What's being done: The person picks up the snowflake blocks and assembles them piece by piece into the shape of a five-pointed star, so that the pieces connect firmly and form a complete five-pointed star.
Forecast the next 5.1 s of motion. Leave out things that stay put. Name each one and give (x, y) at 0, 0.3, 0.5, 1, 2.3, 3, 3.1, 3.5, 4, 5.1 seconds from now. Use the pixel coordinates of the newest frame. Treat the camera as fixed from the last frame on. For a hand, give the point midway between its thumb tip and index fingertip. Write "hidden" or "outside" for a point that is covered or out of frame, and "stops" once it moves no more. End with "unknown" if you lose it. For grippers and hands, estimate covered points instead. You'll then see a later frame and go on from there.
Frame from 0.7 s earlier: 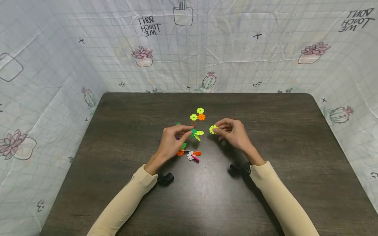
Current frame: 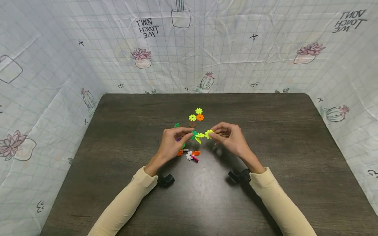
green and yellow snowflake block assembly: (198, 136) (199, 138) (199, 138) (198, 137) (196, 138) (196, 138) (197, 138) (196, 135) (189, 134) (183, 130)
yellow snowflake block: (209, 134) (208, 136) (208, 136) (207, 135) (204, 138) (204, 137) (205, 136) (205, 134) (200, 133) (194, 130)
white, orange and pink snowflake block cluster: (193, 155) (193, 155) (193, 155) (193, 155) (193, 155) (193, 155) (193, 155) (193, 155) (193, 155) (206, 142)
right hand: (216, 134) (216, 136) (216, 136) (216, 136) (212, 137) (212, 137) (212, 136) (214, 134) (209, 137) (209, 142)

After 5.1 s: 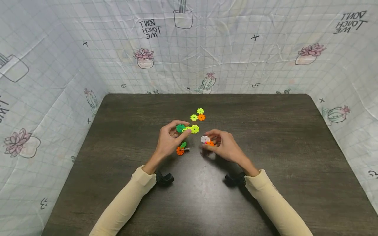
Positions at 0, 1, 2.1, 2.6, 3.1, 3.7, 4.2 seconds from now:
green and yellow snowflake block assembly: (185, 129) (192, 136) (189, 140) (189, 141) (204, 151) (197, 143) (197, 136)
yellow snowflake block: (195, 129) (202, 135) (199, 138) (199, 137) (197, 137) (195, 136) (193, 130)
white, orange and pink snowflake block cluster: (207, 142) (211, 128) (206, 131) (205, 128) (200, 137) (189, 130) (184, 125)
left hand: (196, 128) (204, 134) (205, 137) (203, 134) (204, 136) (193, 129) (188, 125)
right hand: (210, 142) (216, 130) (210, 135) (212, 132) (209, 139) (211, 129) (201, 123)

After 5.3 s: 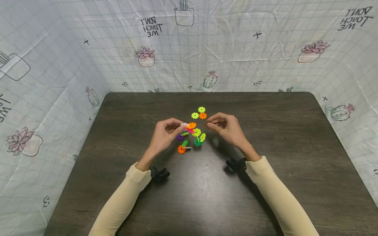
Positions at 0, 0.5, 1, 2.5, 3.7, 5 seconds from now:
green and yellow snowflake block assembly: (200, 140) (204, 143) (207, 144) (205, 145) (193, 141) (182, 135)
yellow snowflake block: (197, 132) (202, 136) (204, 137) (203, 138) (187, 136) (175, 131)
white, orange and pink snowflake block cluster: (189, 127) (195, 130) (197, 132) (197, 132) (179, 133) (168, 129)
brown snowflake block: (207, 124) (205, 125) (206, 128) (205, 130) (186, 127) (173, 122)
orange, white and green snowflake block cluster: (184, 147) (184, 147) (184, 147) (184, 147) (184, 147) (199, 147)
left hand: (192, 126) (198, 129) (200, 130) (201, 130) (189, 128) (176, 123)
right hand: (214, 125) (216, 126) (216, 129) (214, 131) (208, 128) (202, 149)

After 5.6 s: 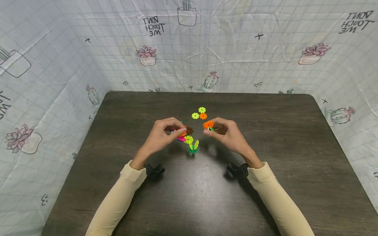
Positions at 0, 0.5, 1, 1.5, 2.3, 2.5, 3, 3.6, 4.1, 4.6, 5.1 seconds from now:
green and yellow snowflake block assembly: (194, 147) (198, 148) (201, 150) (198, 149) (194, 150) (192, 150) (192, 149) (195, 148) (198, 145) (210, 146) (209, 147)
yellow snowflake block: (188, 140) (194, 142) (197, 144) (195, 144) (193, 145) (191, 146) (191, 145) (193, 143) (195, 140) (204, 143) (203, 145)
white, orange and pink snowflake block cluster: (182, 136) (188, 139) (191, 142) (191, 143) (188, 145) (188, 144) (188, 143) (187, 142) (189, 140) (195, 147) (194, 147)
brown snowflake block: (190, 131) (196, 134) (199, 137) (199, 136) (196, 139) hidden hidden hidden (197, 134) (197, 140) (193, 136)
orange, white and green snowflake block cluster: (209, 127) (208, 126) (206, 128) (205, 128) (203, 130) (202, 132) (202, 132) (202, 129) (201, 126) (198, 131) (197, 134)
left hand: (192, 131) (199, 135) (203, 137) (203, 136) (201, 137) (201, 139) (201, 138) (201, 135) (201, 133) (200, 128) (201, 133)
right hand: (211, 130) (211, 129) (210, 131) (208, 131) (206, 133) (206, 135) (205, 135) (206, 133) (209, 130) (207, 133) (205, 134)

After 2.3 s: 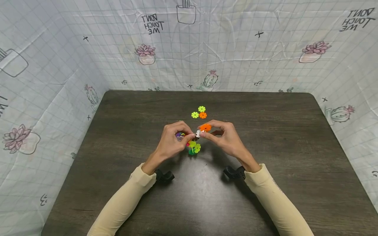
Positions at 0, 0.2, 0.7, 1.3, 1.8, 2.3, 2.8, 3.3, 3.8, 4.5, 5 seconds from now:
green and yellow snowflake block assembly: (194, 149) (192, 150) (191, 149) (195, 147) (198, 144) (210, 145) (209, 146) (202, 138) (202, 137) (201, 137) (207, 139)
yellow snowflake block: (193, 144) (191, 145) (191, 145) (192, 142) (195, 140) (204, 143) (203, 144) (195, 136) (193, 135) (193, 135) (198, 137)
white, orange and pink snowflake block cluster: (188, 144) (188, 144) (187, 143) (187, 141) (189, 140) (194, 146) (194, 146) (184, 139) (183, 137) (183, 137) (188, 140)
brown snowflake block: (196, 138) hidden hidden hidden (196, 134) (197, 140) (193, 135) (189, 131) (188, 130) (187, 130) (191, 132)
orange, white and green snowflake block cluster: (203, 130) (202, 131) (202, 131) (202, 128) (201, 126) (198, 131) (197, 133) (186, 125) (185, 122) (185, 123) (188, 125)
orange snowflake block: (203, 115) (203, 115) (203, 115) (203, 115) (203, 115) (203, 115) (203, 115) (203, 115) (202, 114) (212, 125) (207, 125)
left hand: (201, 136) (201, 138) (201, 138) (201, 134) (201, 132) (200, 128) (201, 132) (190, 124) (188, 121) (188, 121) (191, 124)
right hand: (206, 133) (205, 134) (205, 134) (206, 132) (208, 130) (207, 132) (205, 134) (213, 121) (210, 115) (219, 124) (215, 126)

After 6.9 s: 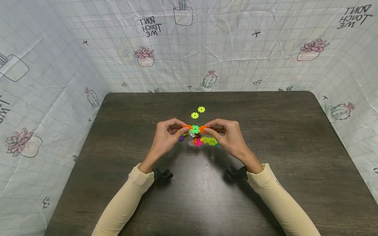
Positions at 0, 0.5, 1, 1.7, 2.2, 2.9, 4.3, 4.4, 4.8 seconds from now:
green and yellow snowflake block assembly: (213, 142) (212, 142) (212, 139) (204, 137) (177, 126) (171, 121) (186, 131) (188, 132) (194, 135)
yellow snowflake block: (205, 140) (205, 140) (205, 137) (194, 137) (168, 128) (162, 124) (177, 132) (179, 132) (185, 134)
white, orange and pink snowflake block cluster: (196, 142) (196, 142) (196, 139) (185, 140) (160, 134) (154, 131) (169, 136) (170, 137) (175, 137)
brown snowflake block: (198, 136) (198, 136) (198, 134) (176, 130) (160, 127) (154, 123) hidden hidden hidden
orange, white and green snowflake block cluster: (193, 130) (194, 130) (192, 127) (178, 128) (150, 122) (143, 119) (162, 122) (164, 122) (170, 124)
orange snowflake block: (203, 129) (203, 129) (203, 127) (189, 127) (160, 118) (153, 115) (173, 120) (175, 121) (182, 123)
purple, yellow and green snowflake block cluster: (183, 138) (183, 138) (183, 138) (183, 138) (183, 138) (179, 135) (201, 119) (200, 119) (198, 117)
left hand: (195, 129) (197, 130) (197, 127) (191, 130) (165, 121) (158, 118) (176, 122) (178, 122) (184, 124)
right hand: (210, 130) (210, 130) (210, 128) (206, 124) (198, 126) (189, 136) (206, 123) stops

